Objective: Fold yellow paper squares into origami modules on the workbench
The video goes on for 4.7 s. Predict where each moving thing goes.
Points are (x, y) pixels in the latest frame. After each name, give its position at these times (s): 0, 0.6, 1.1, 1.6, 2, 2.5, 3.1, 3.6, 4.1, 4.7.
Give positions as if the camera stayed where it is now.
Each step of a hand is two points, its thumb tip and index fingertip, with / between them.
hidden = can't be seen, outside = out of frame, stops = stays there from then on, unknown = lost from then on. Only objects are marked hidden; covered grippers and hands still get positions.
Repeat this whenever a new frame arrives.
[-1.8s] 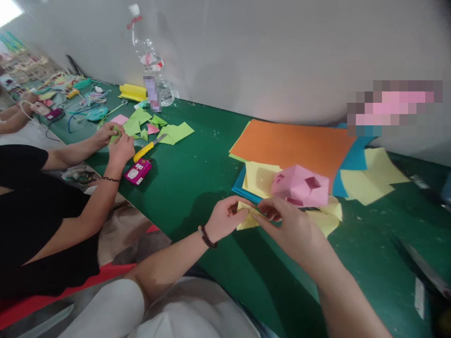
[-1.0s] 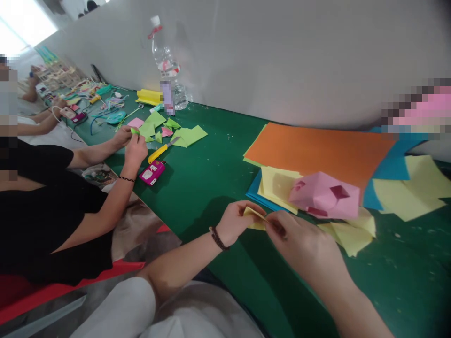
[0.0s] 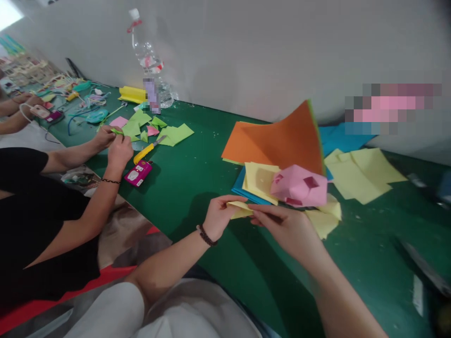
folded yellow paper module: (240, 209) (247, 203) (246, 212) (246, 219) (273, 224) (328, 223) stops
left hand: (243, 208)/(247, 201) (254, 209)/(249, 196) (245, 209)/(247, 208) (246, 204)/(248, 210) (263, 224)/(259, 205) (254, 211)/(255, 207) (251, 191)/(251, 188) (245, 185)/(247, 188) (257, 184)/(256, 184) (251, 189)/(251, 189)
right hand: (255, 211)/(248, 208) (254, 211)/(252, 199) (256, 210)/(251, 211) (256, 211)/(252, 217) (297, 223)/(291, 219) (338, 238)/(337, 233) (300, 214)/(298, 202) (292, 194)/(294, 182) (286, 200)/(292, 183) (258, 208)/(267, 187)

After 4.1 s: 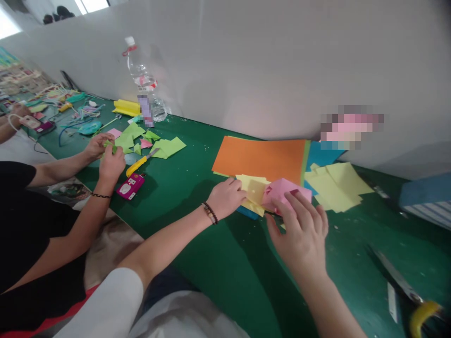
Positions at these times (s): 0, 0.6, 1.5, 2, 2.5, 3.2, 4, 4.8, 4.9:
yellow paper square: (253, 192) (248, 196) (229, 245) (228, 248) (227, 238) (227, 237) (227, 236) (231, 237) (231, 238)
left hand: (245, 197)/(244, 197) (239, 203)/(239, 202) (215, 252)/(218, 254) (214, 254)/(214, 252) (213, 238)/(216, 226) (211, 238)/(217, 235) (242, 289)/(233, 247) stops
right hand: (270, 213)/(273, 198) (245, 221)/(252, 201) (245, 260)/(235, 256) (245, 258)/(238, 254) (241, 241)/(239, 230) (240, 240)/(236, 232) (245, 244)/(241, 234) (263, 271)/(269, 269) (264, 266)/(269, 261)

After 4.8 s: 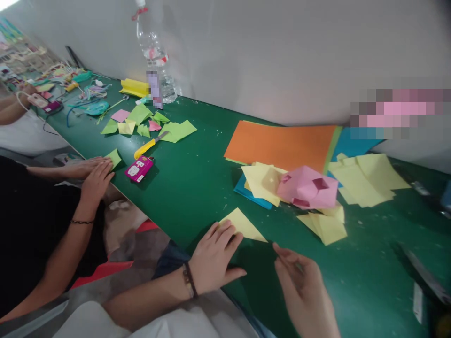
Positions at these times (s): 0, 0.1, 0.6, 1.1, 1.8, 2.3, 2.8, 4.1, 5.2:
left hand: (248, 275)/(245, 235) (250, 276)/(245, 236) (233, 225)/(238, 227) (228, 222)/(239, 226) (227, 222)/(237, 225) (224, 224)/(241, 225) (240, 268)/(238, 236) (232, 228)/(221, 201) (207, 224)/(217, 209)
right hand: (276, 260)/(283, 259) (277, 255)/(283, 251) (254, 231)/(256, 230) (246, 231)/(250, 240) (224, 231)/(227, 241) (257, 245)/(254, 232) (241, 254)/(237, 235) (242, 232)/(253, 228) (273, 245)/(270, 234)

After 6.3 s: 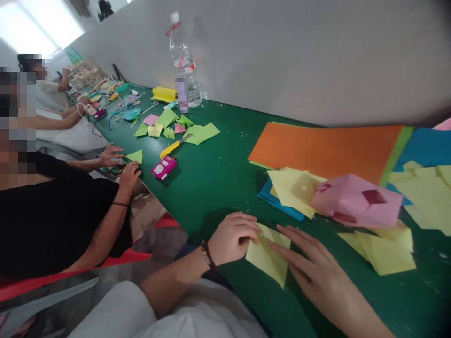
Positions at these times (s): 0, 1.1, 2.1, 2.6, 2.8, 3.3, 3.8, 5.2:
yellow paper square: (269, 253) (265, 247) (272, 243) (274, 245) (273, 244) (272, 244) (273, 244) (276, 245)
left hand: (248, 233)/(258, 247) (255, 265)/(258, 256) (262, 240)/(272, 233) (264, 241)/(271, 235) (263, 240)/(271, 234) (262, 239)/(271, 232) (264, 244)/(270, 232) (266, 248)/(268, 232)
right hand: (294, 257)/(270, 244) (290, 260)/(285, 258) (296, 250)/(279, 237) (298, 250)/(281, 238) (297, 250)/(280, 238) (297, 250)/(282, 239) (296, 250)/(281, 238) (324, 288)/(327, 286)

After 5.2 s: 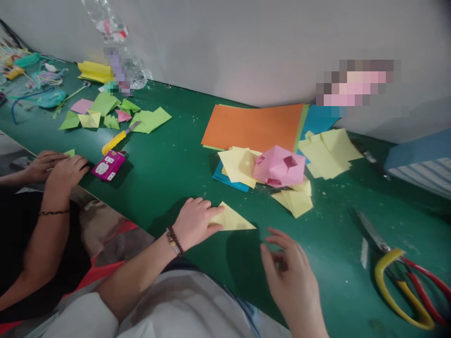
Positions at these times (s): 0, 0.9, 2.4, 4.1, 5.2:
yellow paper square: (230, 219) (230, 219) (227, 220) (236, 208) (233, 207)
left hand: (222, 224)/(223, 209) (214, 214)/(220, 210) (208, 217)/(227, 202) (208, 201)/(204, 189) (224, 208)/(221, 194)
right hand: (263, 243)/(266, 240) (215, 225)/(217, 233) (240, 228)/(241, 219) (244, 212)/(250, 202) (246, 215)/(252, 209)

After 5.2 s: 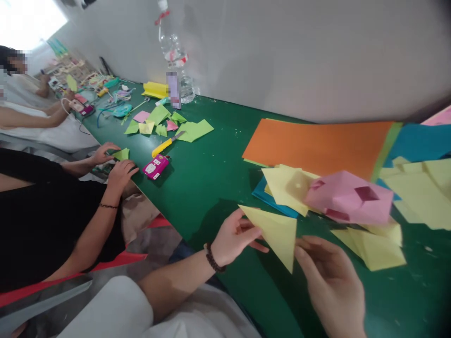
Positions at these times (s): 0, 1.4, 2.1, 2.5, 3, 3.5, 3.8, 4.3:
yellow paper square: (276, 232) (261, 237) (262, 240) (262, 238) (265, 242) stops
left hand: (268, 231)/(262, 214) (255, 226)/(261, 223) (255, 264)/(257, 238) (249, 240)/(246, 243) (254, 241)/(249, 222) (254, 240)/(254, 234) (249, 235)/(255, 236) (247, 237)/(254, 236)
right hand: (294, 246)/(301, 240) (292, 254)/(280, 244) (284, 253)/(279, 252) (282, 247)/(283, 249) (283, 244)/(283, 238) (283, 246)/(281, 240) stops

